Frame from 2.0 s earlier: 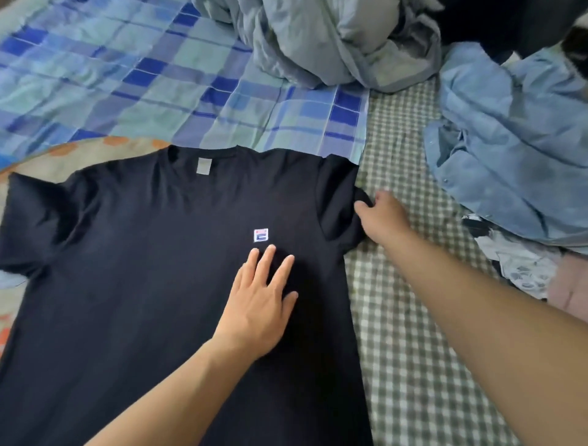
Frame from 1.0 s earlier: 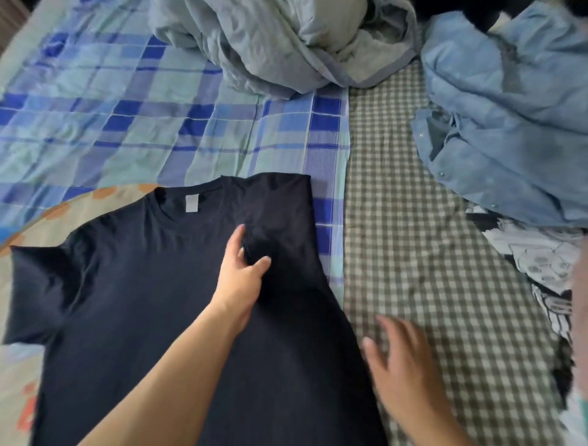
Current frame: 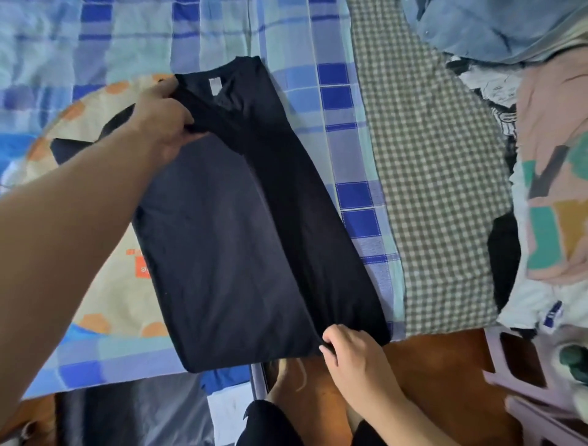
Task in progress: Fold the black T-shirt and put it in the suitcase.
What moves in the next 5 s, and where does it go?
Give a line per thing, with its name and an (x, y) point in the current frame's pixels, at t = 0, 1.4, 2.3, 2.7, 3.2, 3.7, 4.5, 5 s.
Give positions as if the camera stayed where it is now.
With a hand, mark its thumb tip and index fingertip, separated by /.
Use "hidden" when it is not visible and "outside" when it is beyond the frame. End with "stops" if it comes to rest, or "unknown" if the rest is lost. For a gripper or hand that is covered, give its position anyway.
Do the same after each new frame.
black T-shirt: (253, 230) (251, 226) (290, 194) hidden (204, 199) (231, 231) (243, 233) (236, 234)
left hand: (185, 136)/(192, 95) (343, 323)/(344, 318) outside unknown
right hand: (322, 355)/(327, 347) (262, 96)/(264, 90) (397, 20)/(393, 10) unknown

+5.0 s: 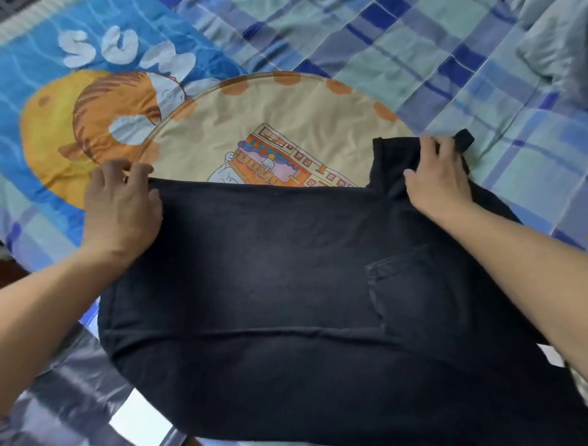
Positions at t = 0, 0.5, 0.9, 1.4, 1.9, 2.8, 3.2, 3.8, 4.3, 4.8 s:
black T-shirt: (312, 303) (328, 298) (323, 299) (325, 292) (320, 288) (326, 312) (326, 312) (362, 317) (336, 315) (332, 308)
left hand: (145, 193)/(139, 176) (132, 332)/(111, 336) (128, 332)/(113, 338) (116, 315)/(108, 321) (116, 319)/(91, 314) (111, 409)/(85, 417) (387, 310)/(369, 295) (424, 344)/(429, 338) (383, 343)/(393, 323) (376, 336)/(393, 321)
right hand: (409, 174)/(425, 143) (449, 316)/(458, 326) (450, 290)/(488, 272) (473, 255)/(490, 250) (503, 329)/(537, 313) (583, 438)/outside (467, 277)/(482, 251) (547, 324)/(562, 318) (533, 344)/(517, 315) (526, 321)/(522, 319)

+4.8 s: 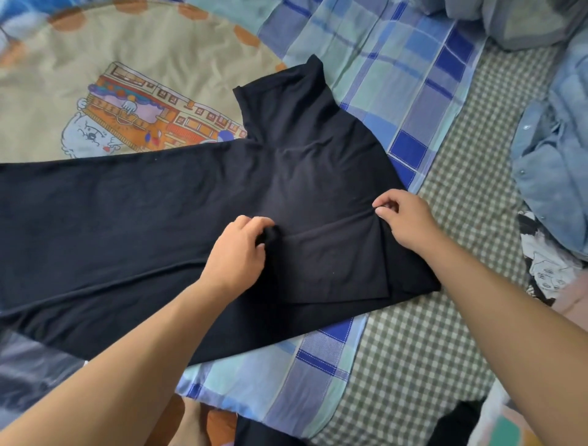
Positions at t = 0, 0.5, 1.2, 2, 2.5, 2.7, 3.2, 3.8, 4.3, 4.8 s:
black T-shirt: (225, 235) (224, 237) (225, 247) (219, 246) (221, 283) (195, 298) (225, 289) (236, 296) (224, 218) (224, 221)
left hand: (257, 246)/(271, 230) (312, 316)/(321, 278) (131, 270)/(124, 237) (28, 194)/outside (14, 362)/(24, 346) outside (42, 412)/(40, 405) outside (9, 243)/outside outside
right hand: (378, 209)/(373, 207) (356, 268)/(362, 235) (299, 154)/(296, 119) (326, 138)/(333, 134) (394, 328)/(376, 326) (414, 339)/(400, 348) (420, 383)/(402, 366) (312, 238)/(298, 238) (224, 256)/(221, 239) (249, 265)/(242, 257)

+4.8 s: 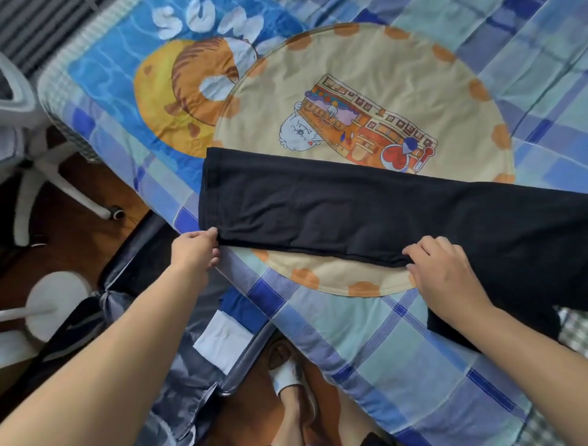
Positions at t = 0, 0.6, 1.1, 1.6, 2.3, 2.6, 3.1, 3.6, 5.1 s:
black T-shirt: (395, 221) (393, 218) (352, 219) (362, 224) (361, 222) (357, 220) (356, 218) (356, 216) (319, 175)
left hand: (216, 229)/(214, 238) (201, 212)/(190, 211) (207, 203)/(193, 176) (402, 305)/(434, 290) (413, 289)/(423, 291) (395, 241)/(404, 248) (393, 233)/(391, 240) (347, 169)/(340, 156) (208, 233)/(196, 241)
right hand: (418, 267)/(413, 258) (429, 275)/(409, 253) (474, 291)/(476, 277) (513, 361)/(523, 369) (526, 299)/(500, 279) (533, 246)/(520, 256) (511, 214)/(514, 209) (550, 191)/(560, 188) (387, 97)/(378, 81)

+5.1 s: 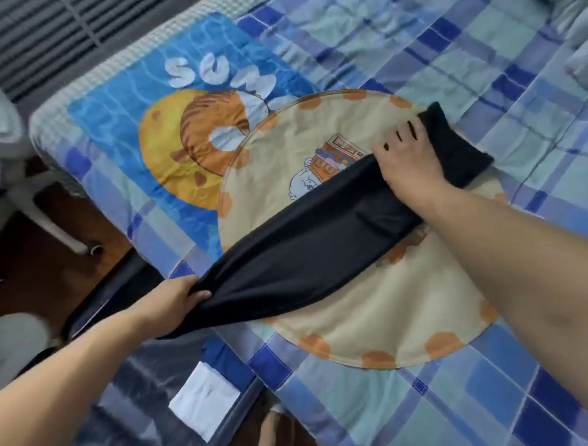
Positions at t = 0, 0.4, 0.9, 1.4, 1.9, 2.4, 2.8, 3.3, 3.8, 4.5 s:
black T-shirt: (331, 235) (309, 230) (306, 292) (317, 279) (323, 269) (331, 289) (330, 278) (338, 310) (326, 325) (335, 278)
left hand: (208, 291)/(193, 300) (219, 314)/(222, 332) (201, 442)/(200, 436) (197, 334)/(211, 340) (230, 362)/(226, 378) (279, 321)/(270, 330) (319, 157)/(306, 170) (287, 281)/(305, 263) (305, 218)/(298, 208) (316, 290)/(317, 256)
right hand: (398, 164)/(390, 148) (326, 309)/(327, 304) (260, 438)/(268, 426) (354, 414)/(341, 419) (332, 399)/(335, 428) (407, 370)/(412, 363) (380, 176)/(384, 179) (394, 300)/(387, 286) (372, 235)/(372, 223) (370, 281)/(364, 255)

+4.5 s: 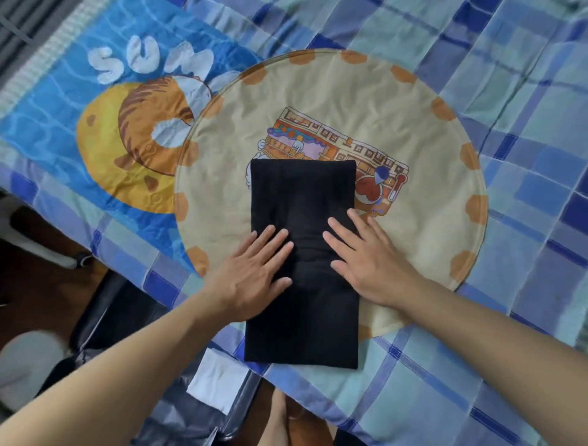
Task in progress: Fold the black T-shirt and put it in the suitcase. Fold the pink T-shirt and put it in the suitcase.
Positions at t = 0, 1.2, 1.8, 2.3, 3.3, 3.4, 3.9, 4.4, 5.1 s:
black T-shirt: (303, 262) (301, 258) (297, 263) outside (234, 336) stops
left hand: (285, 278)/(284, 242) (251, 235)/(239, 206) (276, 257)/(263, 228) outside (218, 351)/(228, 328) (218, 350)/(227, 326) outside outside outside
right hand: (337, 260)/(331, 233) (340, 219)/(339, 204) (316, 258)/(330, 222) outside (246, 345)/(240, 325) (251, 344)/(245, 324) outside/(241, 425) outside outside

